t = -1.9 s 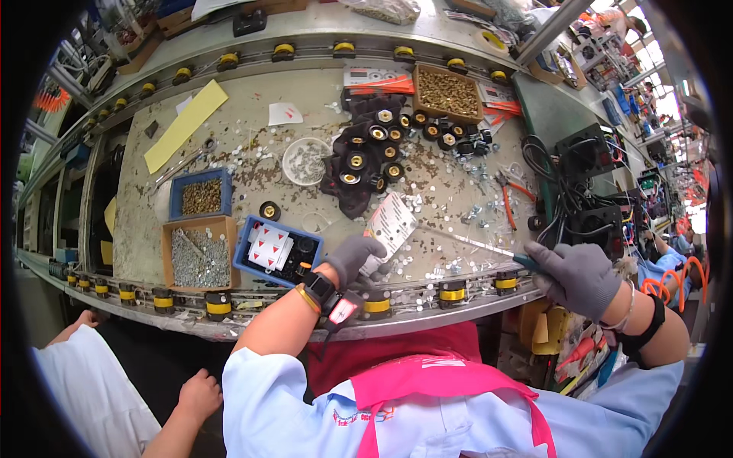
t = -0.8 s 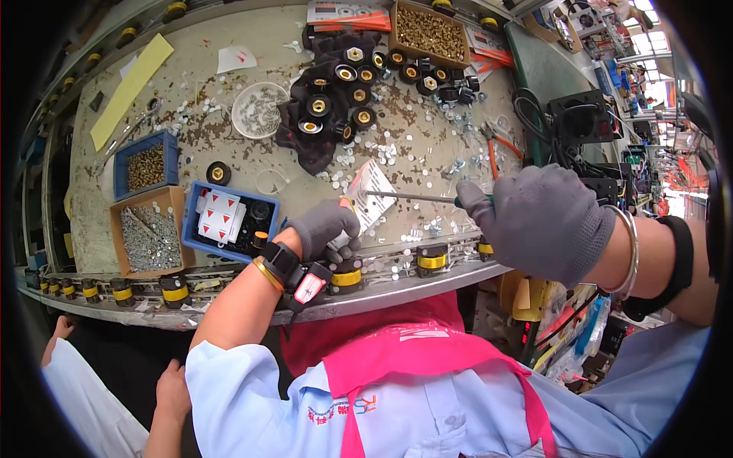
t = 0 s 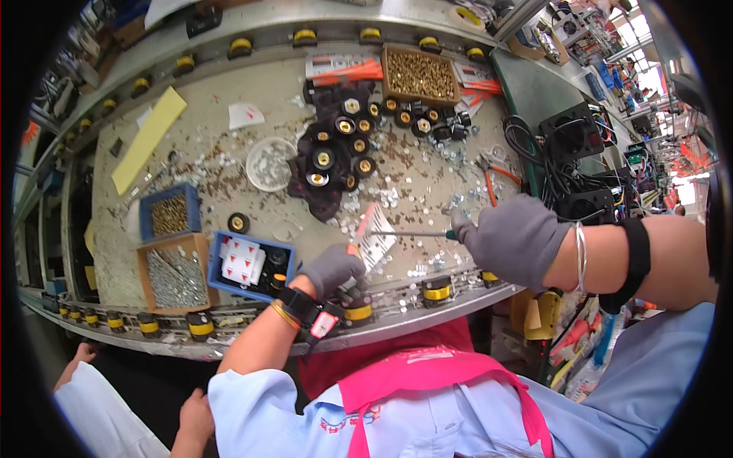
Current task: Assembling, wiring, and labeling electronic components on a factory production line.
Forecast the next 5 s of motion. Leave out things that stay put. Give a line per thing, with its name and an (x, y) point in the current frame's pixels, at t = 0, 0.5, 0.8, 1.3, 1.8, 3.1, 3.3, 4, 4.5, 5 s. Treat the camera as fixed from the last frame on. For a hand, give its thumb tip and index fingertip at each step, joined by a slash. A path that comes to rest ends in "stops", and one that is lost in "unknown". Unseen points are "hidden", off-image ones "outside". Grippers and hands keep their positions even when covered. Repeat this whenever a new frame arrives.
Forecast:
white and orange panel label: (372, 237) (387, 236) (395, 231) (403, 235) (400, 205) (377, 256) (384, 249) (362, 208) (351, 173) (380, 205)
green-handled screwdriver: (433, 235) (424, 247) (435, 251) (427, 241) (466, 267) (473, 237) stops
left hand: (361, 272)/(362, 273) (364, 269)/(361, 272) (383, 264)/(366, 243) (422, 271)/(412, 241) (398, 241)/(378, 223) (360, 277)/(345, 254) (362, 274)/(345, 251) (339, 236)/(319, 191) (339, 197)/(310, 147) (357, 222)/(335, 157)
right hand: (472, 236)/(483, 229) (445, 264)/(439, 245) (455, 278)/(448, 267) (464, 288)/(463, 251) (494, 303)/(492, 275) (381, 250)/(381, 231) (398, 225)/(396, 216) (408, 233)/(411, 207) (393, 231)/(405, 182) (401, 217)/(408, 187)

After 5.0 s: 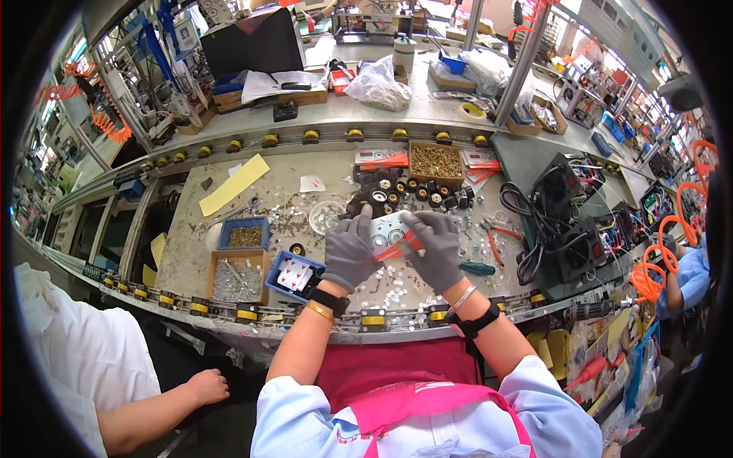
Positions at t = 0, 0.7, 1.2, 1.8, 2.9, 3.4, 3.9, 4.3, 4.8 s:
white and orange panel label: (393, 236) (390, 241) (397, 245) (381, 256) (363, 239) (367, 239) (370, 241) (368, 235) (411, 209)
left hand: (381, 256)/(366, 205) (384, 269)/(356, 214) (394, 274)/(376, 221) (378, 284)/(356, 239) (346, 244)/(341, 234) (351, 245)/(344, 237) (354, 246)/(348, 237) (350, 243)/(345, 234) (347, 239)/(344, 231)
right hand: (404, 241)/(406, 218) (405, 253)/(400, 240) (395, 260)/(391, 250) (418, 230)/(416, 212) (382, 238)/(391, 217) (383, 249)/(399, 212) (396, 234)/(399, 230) (391, 235)/(392, 226) (424, 219)/(424, 216)

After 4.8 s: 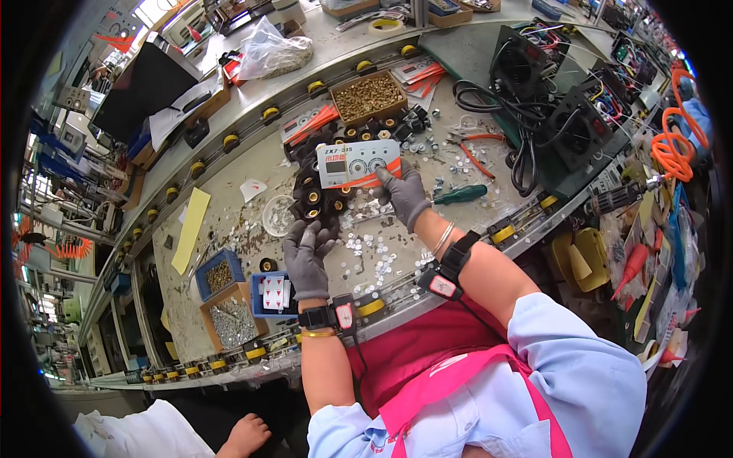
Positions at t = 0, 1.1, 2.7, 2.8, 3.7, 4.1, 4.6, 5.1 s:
white and orange panel label: (359, 164) (294, 135) stops
green-handled screwdriver: (438, 199) (438, 199) (438, 199) (438, 199) (438, 199) (438, 199) (437, 204) (444, 174)
dark green pallet tray: (533, 103) (533, 103) (536, 105) (536, 104) (495, 113) (508, 110) stops
black wired unit with power cord: (588, 126) (588, 126) (579, 128) (578, 127) (553, 142) (563, 138) stops
bunch of white paper dots: (369, 252) (369, 252) (369, 252) (369, 252) (369, 252) (369, 252) (389, 242) (415, 258)
left hand: (306, 231)/(301, 222) (344, 247)/(347, 239) (522, 153)/(515, 166) (525, 151)/(520, 163) (364, 261)/(341, 228) (374, 234)/(352, 199) (396, 229)/(382, 191) (421, 267)/(429, 227)
right hand: (378, 168)/(377, 164) (339, 132)/(341, 127) (567, 158)/(580, 151) (569, 158)/(581, 151) (550, 203)/(561, 186) (416, 216)/(410, 206) (459, 203)/(451, 201) (465, 182)/(463, 184)

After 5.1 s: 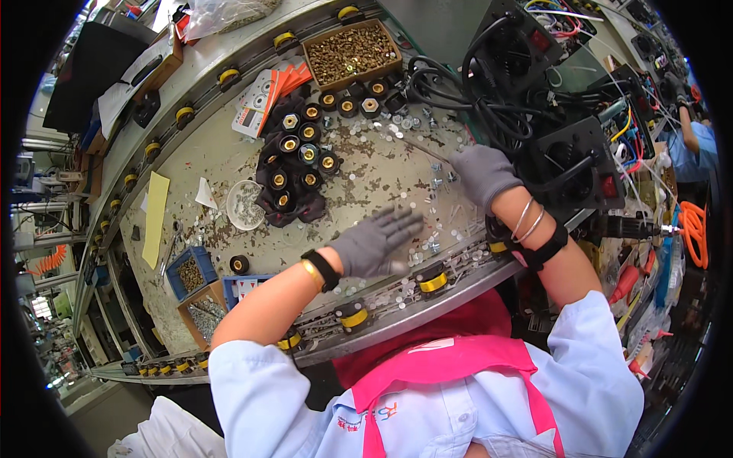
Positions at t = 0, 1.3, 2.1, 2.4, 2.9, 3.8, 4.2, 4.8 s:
green-handled screwdriver: (441, 158) (432, 205) stops
bunch of white paper dots: (401, 258) (383, 252) (383, 252) (383, 252) (389, 247) (394, 257) (391, 257) (382, 249)
left hand: (407, 267)/(418, 219) (403, 328)/(407, 320) (381, 293)/(370, 272) (352, 276)/(328, 249) (369, 273)/(382, 230) (364, 280)/(389, 245) (386, 276)/(402, 238) (389, 254)/(391, 249)
right hand: (464, 169)/(461, 169) (563, 210)/(572, 195) (569, 188)/(583, 174) (477, 241)/(470, 219) (428, 244)/(427, 229) (436, 247)/(424, 234) (415, 245)/(407, 234) (452, 247)/(453, 240)

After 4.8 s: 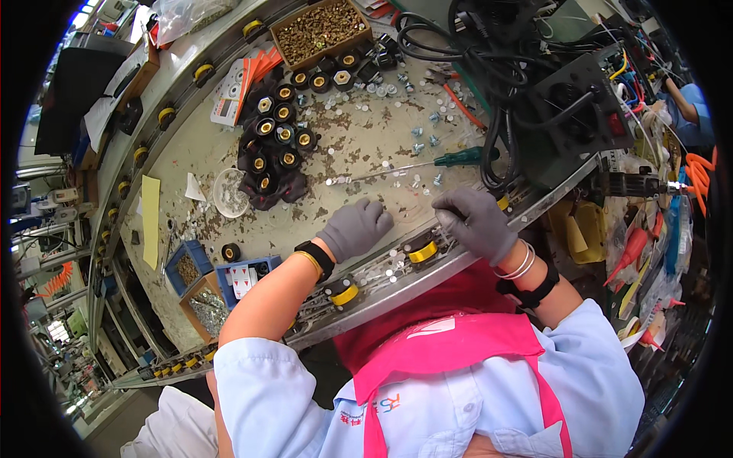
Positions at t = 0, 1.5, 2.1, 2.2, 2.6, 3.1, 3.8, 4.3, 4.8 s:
bunch of white paper dots: (372, 223) (166, 345) (167, 346) hidden hidden hidden hidden hidden hidden
left hand: (380, 228)/(381, 222) (158, 358)/(158, 346) (161, 353)/(165, 344) (158, 355)/(164, 345) (156, 344)/(158, 342) (157, 325)/(164, 325) (157, 335)/(151, 346) (145, 313)/(139, 313) (184, 341)/(190, 336)
right hand: (441, 214)/(442, 206) (382, 284)/(371, 283) (381, 289)/(360, 292) (387, 290)/(361, 292) (388, 298)/(362, 296) (386, 301)/(362, 299) (385, 303)/(364, 300) (372, 304)/(353, 296) (451, 231)/(462, 208)

